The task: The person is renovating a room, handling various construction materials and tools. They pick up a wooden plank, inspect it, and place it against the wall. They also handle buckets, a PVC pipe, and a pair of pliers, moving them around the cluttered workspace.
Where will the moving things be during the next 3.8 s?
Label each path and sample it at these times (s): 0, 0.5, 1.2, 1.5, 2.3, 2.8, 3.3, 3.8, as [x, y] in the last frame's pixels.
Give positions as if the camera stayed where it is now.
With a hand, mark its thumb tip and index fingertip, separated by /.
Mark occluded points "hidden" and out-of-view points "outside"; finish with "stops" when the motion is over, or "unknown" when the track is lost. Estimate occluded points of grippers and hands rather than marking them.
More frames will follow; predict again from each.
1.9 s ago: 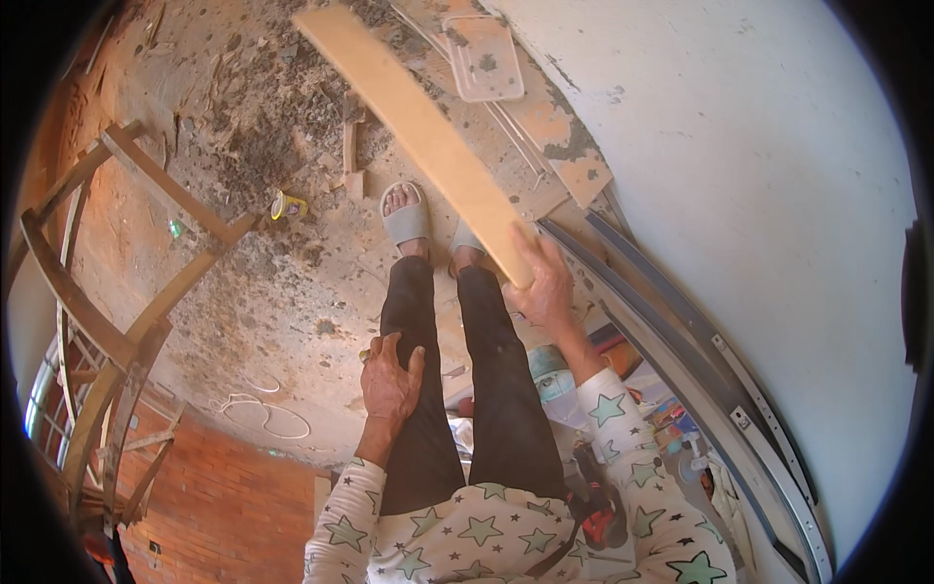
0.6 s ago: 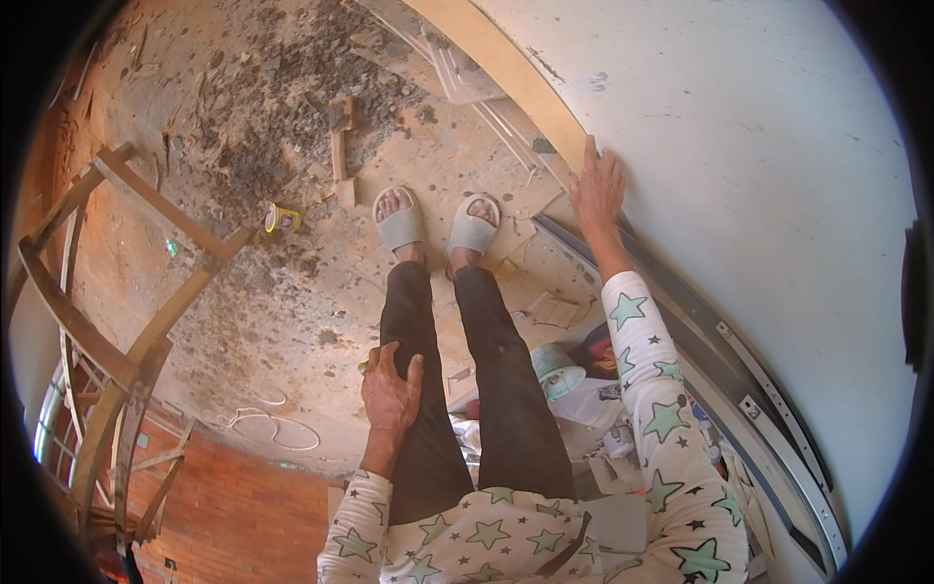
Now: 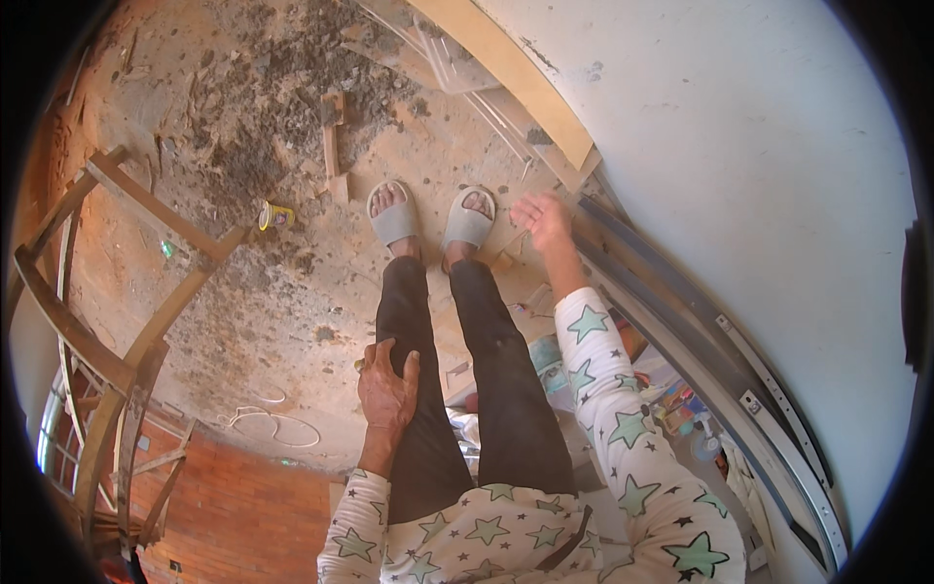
right hand: [540, 192]/[539, 189] [579, 181]/[562, 183] [582, 184]/[569, 180] [565, 205]/[561, 199] [453, 294]/[444, 279] [417, 241]/[402, 221] [372, 209]/[358, 191] [348, 182]/[331, 161]

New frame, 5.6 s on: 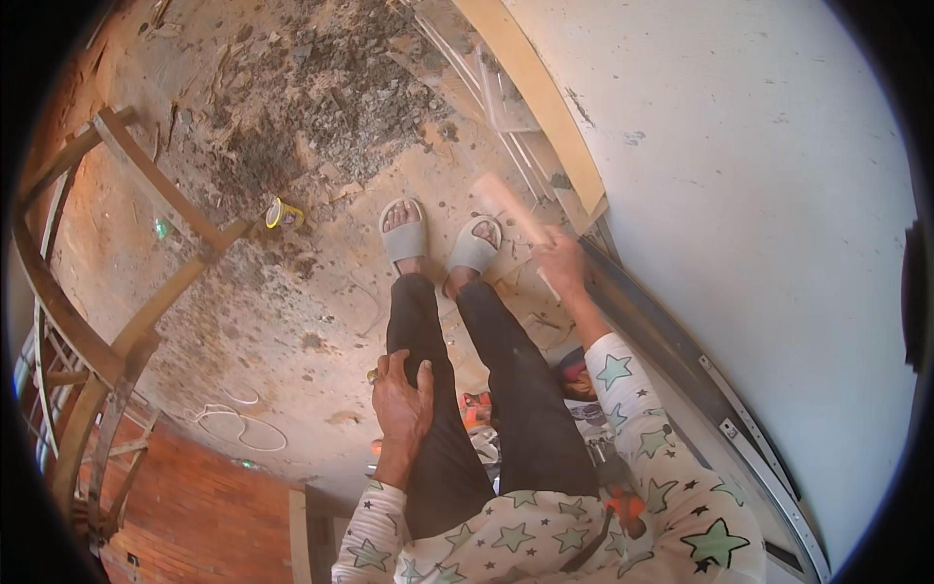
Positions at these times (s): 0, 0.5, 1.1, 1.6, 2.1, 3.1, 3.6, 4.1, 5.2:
short notched wood piece: [527, 226] [517, 242] [554, 222] [563, 256] [545, 279] [684, 504] [731, 543] [785, 572] hidden
left hand: [425, 366]/[405, 355] [426, 366]/[406, 355] [423, 365]/[405, 355] [423, 363]/[404, 353] [423, 359]/[403, 349] [544, 497]/[536, 455] [557, 499]/[551, 490] [585, 508]/[577, 467] [636, 505]/[643, 470]
right hand: [536, 251]/[538, 230] [534, 261]/[533, 241] [561, 235]/[550, 233] [568, 268]/[559, 266] [557, 289]/[536, 287] [654, 421]/[574, 348] [658, 454]/[626, 380] [678, 509]/[698, 394] [721, 561]/[728, 556]

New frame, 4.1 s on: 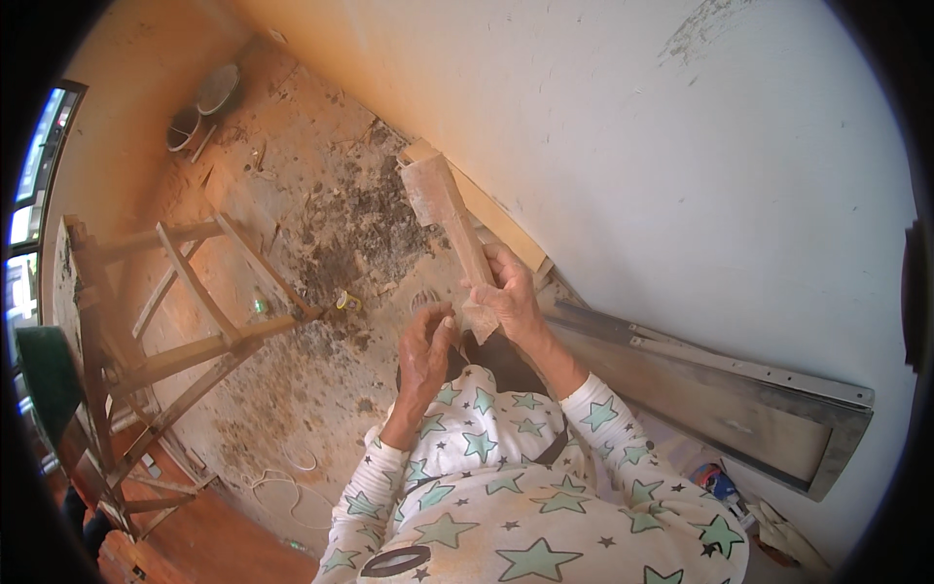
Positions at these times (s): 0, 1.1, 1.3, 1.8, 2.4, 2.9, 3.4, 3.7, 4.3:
short notched wood piece: [461, 241] [451, 248] [459, 241] [376, 233] [389, 309] [393, 275] [391, 255] [383, 233] [383, 233]
left hand: [447, 318]/[448, 310] [458, 300]/[448, 275] [452, 300]/[435, 283] [363, 296]/[344, 276] [390, 328]/[385, 320] [400, 297]/[399, 294] [385, 280]/[386, 273] [394, 335]/[388, 326] [333, 371]/[315, 360]
right hand: [471, 291]/[473, 253] [454, 266]/[456, 263] [455, 269]/[460, 271] [503, 294]/[504, 296] [522, 324]/[521, 323] [540, 329]/[542, 331] [549, 343]/[551, 347] [545, 332]/[544, 337] [535, 312]/[531, 315]

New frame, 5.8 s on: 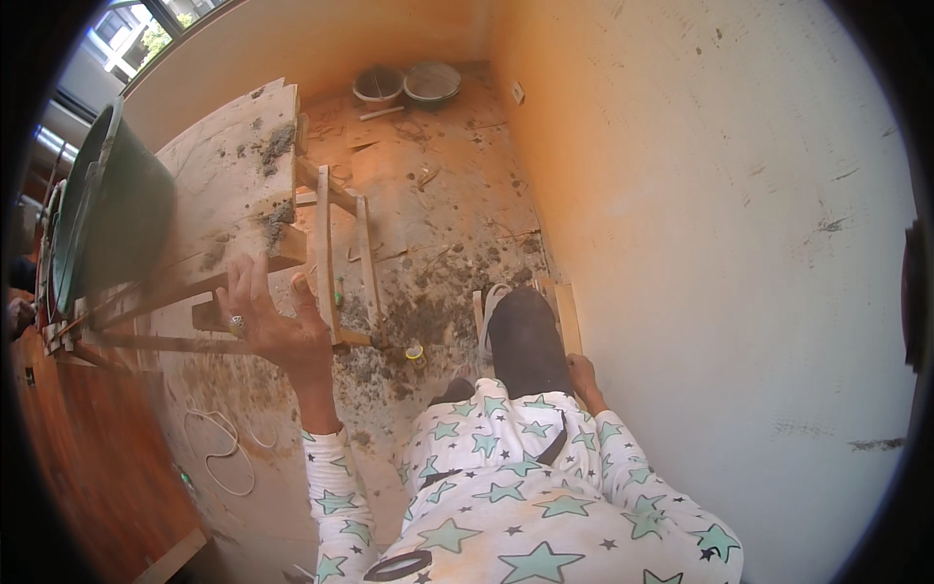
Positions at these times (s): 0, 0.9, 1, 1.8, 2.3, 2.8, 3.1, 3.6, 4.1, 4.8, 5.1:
left hand: [293, 274]/[261, 254] [218, 350]/[214, 342] [218, 353]/[215, 349] [218, 389]/[223, 376] [236, 447]/[232, 423] [404, 469]/[394, 458] [485, 302]/[492, 312] [447, 151]/[446, 166] [435, 118]/[424, 126] [445, 114]/[434, 127] [445, 113]/[436, 127]
right hand: [565, 363]/[565, 366] [539, 225]/[540, 228] [541, 206]/[541, 210] [514, 156]/[519, 160] [483, 119]/[487, 121] [480, 93]/[485, 95] [467, 87]/[469, 89] [418, 68]/[421, 73] [394, 73]/[397, 80] [379, 78]/[384, 84] [376, 77]/[376, 82]

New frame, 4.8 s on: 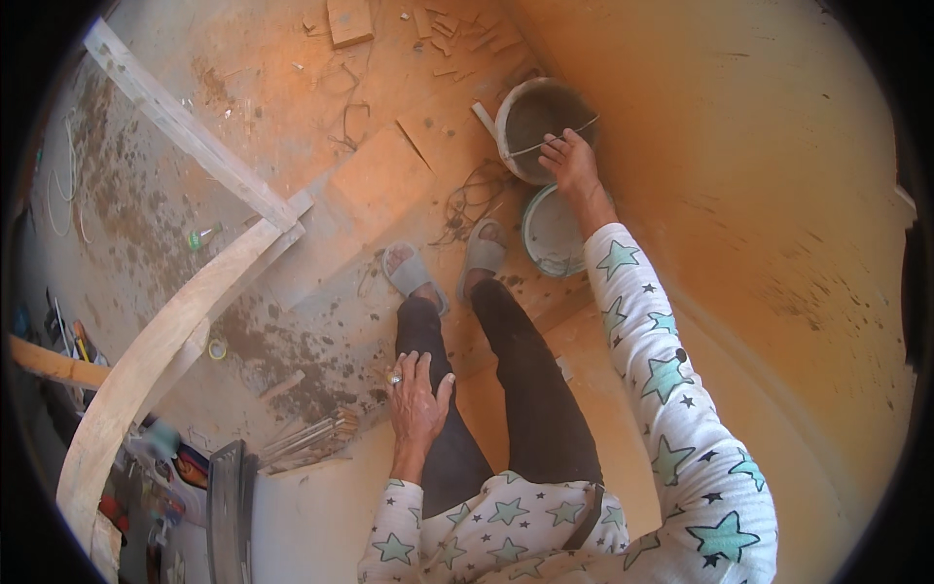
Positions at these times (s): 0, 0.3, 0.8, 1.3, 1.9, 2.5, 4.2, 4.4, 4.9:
dark grey cement-stained bucket: [546, 130] [545, 131] [420, 147] [402, 188] [404, 183] [398, 179] [399, 178] [403, 172] [403, 172]
orange-handled snips: hidden hidden [512, 132] [512, 132] [512, 132] [512, 132] [524, 124] [529, 119] [449, 186]
left hand: [446, 378]/[423, 356] [449, 376]/[426, 355] [437, 366]/[417, 347] [386, 245]/[379, 242] [387, 238]/[390, 232] [378, 221]/[377, 222] [386, 216]/[349, 213] [430, 207]/[406, 187] [464, 202]/[465, 201]
right hand: [563, 128]/[557, 130] [560, 128]/[551, 125] [421, 177]/[414, 181] [413, 270]/[396, 244] [498, 218]/[492, 201] [527, 144]/[526, 133] [546, 113]/[539, 101] [568, 136]/[570, 120] [480, 219]/[478, 207]

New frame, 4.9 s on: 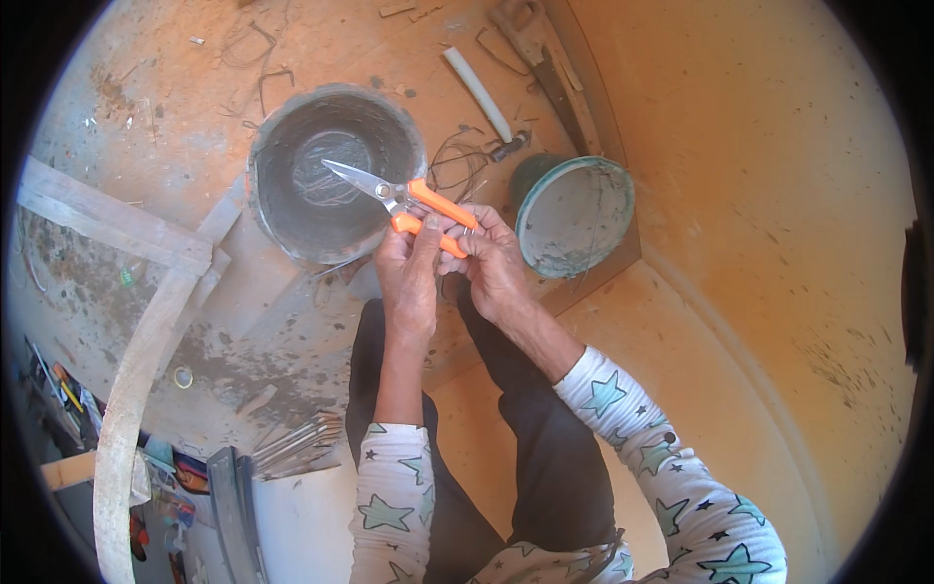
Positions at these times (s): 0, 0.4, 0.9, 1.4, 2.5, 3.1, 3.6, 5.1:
orange-handled snips: [404, 201] [384, 205] [380, 213] [372, 208] [431, 233] [427, 227] [414, 231] [348, 271]
hammer with white PVC pipe handle: [483, 99] [483, 99] [477, 92] [488, 96] [483, 294] [458, 292] [444, 290] [397, 318]
hand saw with wooden handle: [550, 79] [550, 79] [550, 79] [550, 79] [550, 79] [550, 79] [540, 63] [584, 109]
left hand: [432, 217]/[434, 210] [409, 220]/[415, 210] [396, 234]/[404, 215] [382, 229]/[396, 222] [451, 237]/[455, 238] [469, 258]/[460, 246] [468, 274]/[454, 251] [377, 286]/[384, 265]
right hand: [459, 232]/[455, 211] [488, 201]/[486, 183] [488, 115]/[496, 102] [494, 109]/[496, 100] [468, 291]/[465, 281] [523, 166]/[520, 142] [513, 72]/[507, 40] [583, 148]/[585, 121]

